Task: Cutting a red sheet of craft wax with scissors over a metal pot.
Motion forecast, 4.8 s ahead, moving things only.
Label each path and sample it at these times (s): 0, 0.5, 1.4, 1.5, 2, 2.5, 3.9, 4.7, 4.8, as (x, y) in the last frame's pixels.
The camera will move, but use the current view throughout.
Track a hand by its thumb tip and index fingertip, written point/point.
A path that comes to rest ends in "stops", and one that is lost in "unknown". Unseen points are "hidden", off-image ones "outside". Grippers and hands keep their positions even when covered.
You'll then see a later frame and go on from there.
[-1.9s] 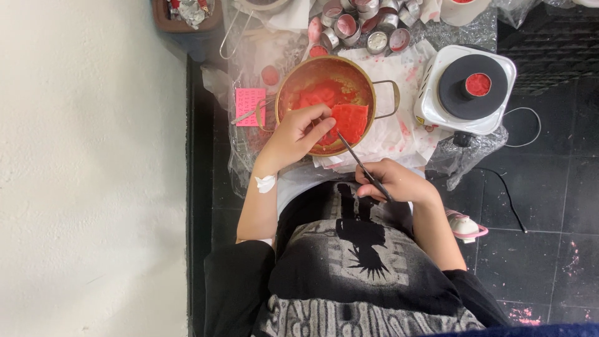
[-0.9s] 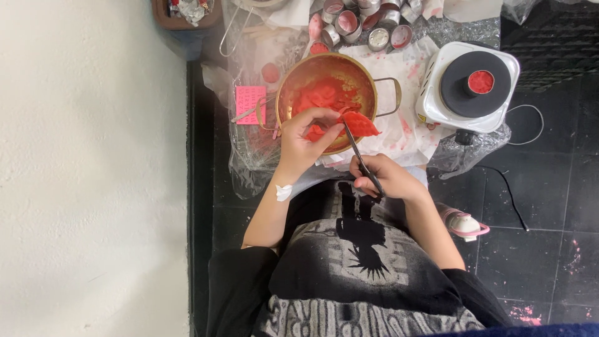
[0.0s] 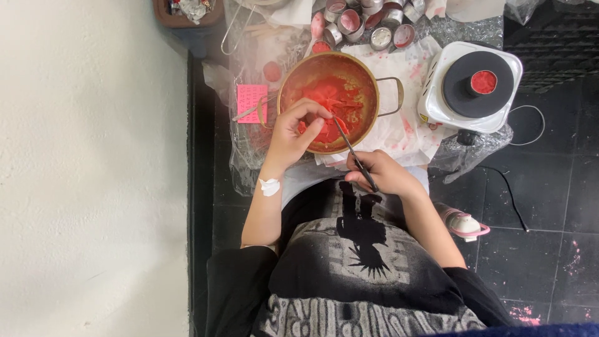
black-handled scissors: (356, 158) (356, 158) (367, 145) (369, 141) (387, 107) (380, 127) (352, 151) stops
red craft wax sheet: (339, 126) (339, 122) (333, 99) (334, 100) (351, 116) (331, 115) (318, 109) stops
left hand: (321, 121)/(326, 116) (268, 73)/(267, 67) (328, 111)/(323, 100) (328, 112)/(330, 107) (341, 132)/(340, 98) (329, 118)/(325, 99) (323, 111)/(317, 94) (325, 115)/(324, 101) (326, 116)/(325, 104)
right hand: (345, 177)/(362, 174) (345, 176)/(363, 173) (358, 166)/(360, 163) (363, 162)/(357, 160) (363, 118)/(364, 112) (376, 141)/(359, 137) (346, 175)/(354, 174) stops

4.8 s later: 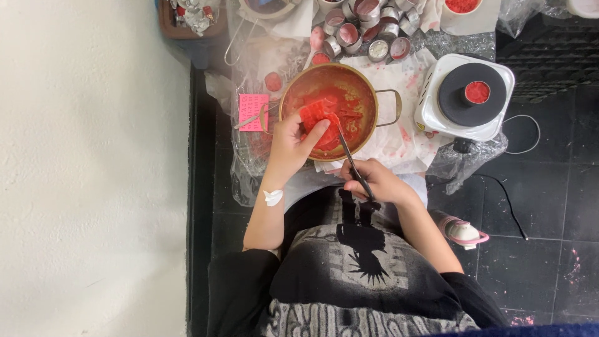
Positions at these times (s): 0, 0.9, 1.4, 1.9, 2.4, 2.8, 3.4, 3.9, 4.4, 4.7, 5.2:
red craft wax sheet: (319, 120) (326, 123) (325, 119) (326, 120) (330, 122) (327, 120) (326, 117) (331, 122) (331, 121) stops
left hand: (325, 125)/(325, 113) (331, 126)/(332, 109) (333, 121)/(328, 110) (335, 124)/(327, 117) (339, 129)/(339, 115) (332, 125)/(330, 106) (325, 117)/(319, 101) (331, 122)/(331, 103) (332, 122)/(332, 103) (330, 114)/(329, 97) (334, 119)/(333, 101)
right hand: (344, 187)/(355, 184) (345, 184)/(359, 181) (353, 186)/(350, 184) (351, 185)/(351, 183) (349, 186)/(353, 183) (344, 185)/(357, 182) (349, 192)/(360, 185) (352, 193)/(360, 188) (355, 194)/(361, 189) (351, 195)/(358, 189) (349, 193)/(358, 188)

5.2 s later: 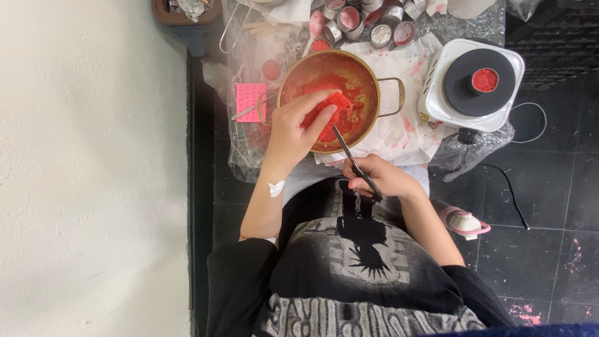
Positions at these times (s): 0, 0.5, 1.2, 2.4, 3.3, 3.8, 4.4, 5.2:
black-handled scissors: (353, 162) (354, 171) (357, 162) (359, 160) (359, 159) (359, 160) (360, 148) (365, 141)
red craft wax sheet: (332, 108) (328, 125) (339, 115) (343, 126) (341, 126) (339, 126) (346, 126) (346, 126)
left hand: (333, 110)/(332, 90) (338, 126)/(336, 87) (307, 83)/(312, 59) (327, 119)/(329, 112) (328, 124)/(330, 114) (325, 124)/(330, 115) (309, 114)/(313, 93) (267, 71)/(261, 66)
right hand: (350, 186)/(358, 181) (354, 194)/(366, 190) (354, 184)/(365, 182) (356, 184)/(368, 178) (356, 185)/(368, 178) (355, 184)/(369, 178) (351, 169)/(365, 167) (354, 159)/(363, 161)

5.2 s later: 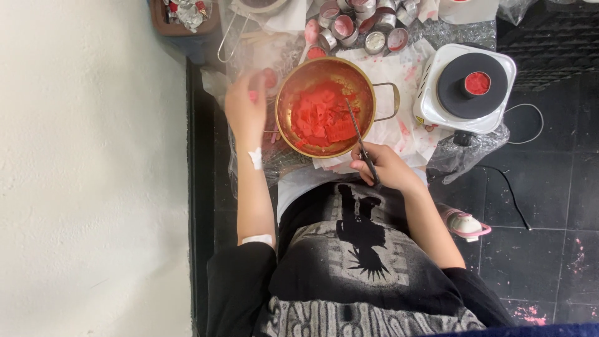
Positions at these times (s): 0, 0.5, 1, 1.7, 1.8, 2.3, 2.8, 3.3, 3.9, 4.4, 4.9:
black-handled scissors: (361, 145) (368, 141) (355, 156) (350, 158) (350, 158) (351, 159) (349, 163) (352, 167) (360, 155) stops
red craft wax sheet: (341, 129) (342, 128) (334, 104) (335, 94) (334, 93) (338, 96) (343, 113) (344, 137) (358, 115) (352, 121) (336, 107)
left hand: (263, 79)/(258, 74) (344, 135)/(344, 119) (321, 112)/(316, 101) (319, 107)/(312, 102) (321, 108)/(312, 104) (325, 111)/(316, 106) (326, 115)/(322, 105) (339, 125)/(346, 119) (341, 128)/(323, 106) (336, 123)/(333, 109) (329, 122)/(328, 112)
right hand: (351, 163)/(360, 165) (356, 159)/(361, 160) (350, 180)/(350, 176) (340, 180)/(345, 175) (341, 178)/(349, 176) (344, 179)/(353, 180) (348, 188)/(359, 183) (349, 190)/(361, 186) (356, 178)/(367, 177) (348, 179)/(363, 174) (350, 182)/(364, 175)

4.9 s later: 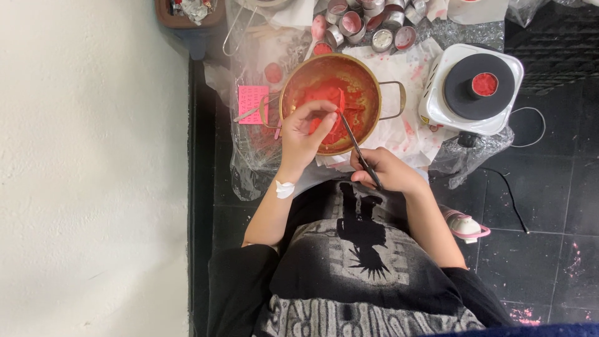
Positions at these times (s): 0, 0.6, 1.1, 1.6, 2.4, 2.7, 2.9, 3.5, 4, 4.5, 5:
red craft wax sheet: (341, 103) (347, 100) (347, 100) (347, 100) (337, 99) (333, 103) (338, 108) (340, 110) (337, 109) (329, 105) (332, 104)
left hand: (333, 118)/(332, 108) (328, 119)/(323, 97) (269, 72)/(268, 67) (333, 119)/(339, 112) (335, 109)/(327, 97) (332, 113)/(323, 92) (339, 119)/(329, 98) (341, 122)/(334, 99) (341, 117)/(338, 96) (329, 107)/(325, 91) (338, 110)/(331, 94)

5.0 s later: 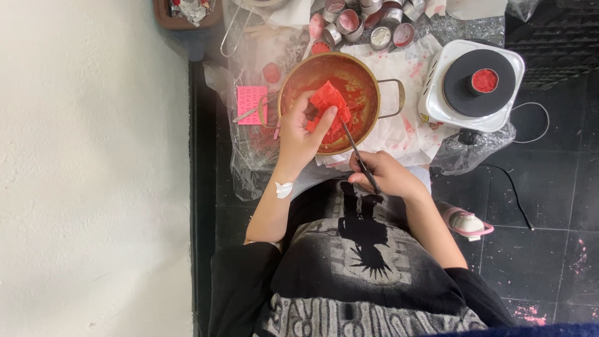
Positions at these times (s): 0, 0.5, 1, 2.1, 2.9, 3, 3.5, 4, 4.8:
black-handled scissors: (358, 156) (358, 159) (361, 164) (361, 158) (361, 161) (361, 163) (359, 167) stops
red craft wax sheet: (329, 104) (324, 98) (332, 110) (328, 106) (331, 111) (333, 114) (342, 117) (339, 116) (346, 119)
left hand: (335, 110)/(328, 94) (324, 104)/(320, 86) (331, 115)/(320, 108) (331, 113)/(333, 95) (333, 118)/(331, 99) (331, 120)/(326, 106) (338, 121)/(332, 116) (338, 122)/(332, 118) (343, 120)/(346, 107)
right hand: (348, 179)/(364, 172) (349, 183)/(362, 173) (355, 188)/(367, 179) (352, 182)/(363, 176) (355, 186)/(368, 179) (356, 188)/(368, 180) (354, 193)/(367, 184) (351, 193)/(363, 186) (355, 191)/(368, 185)

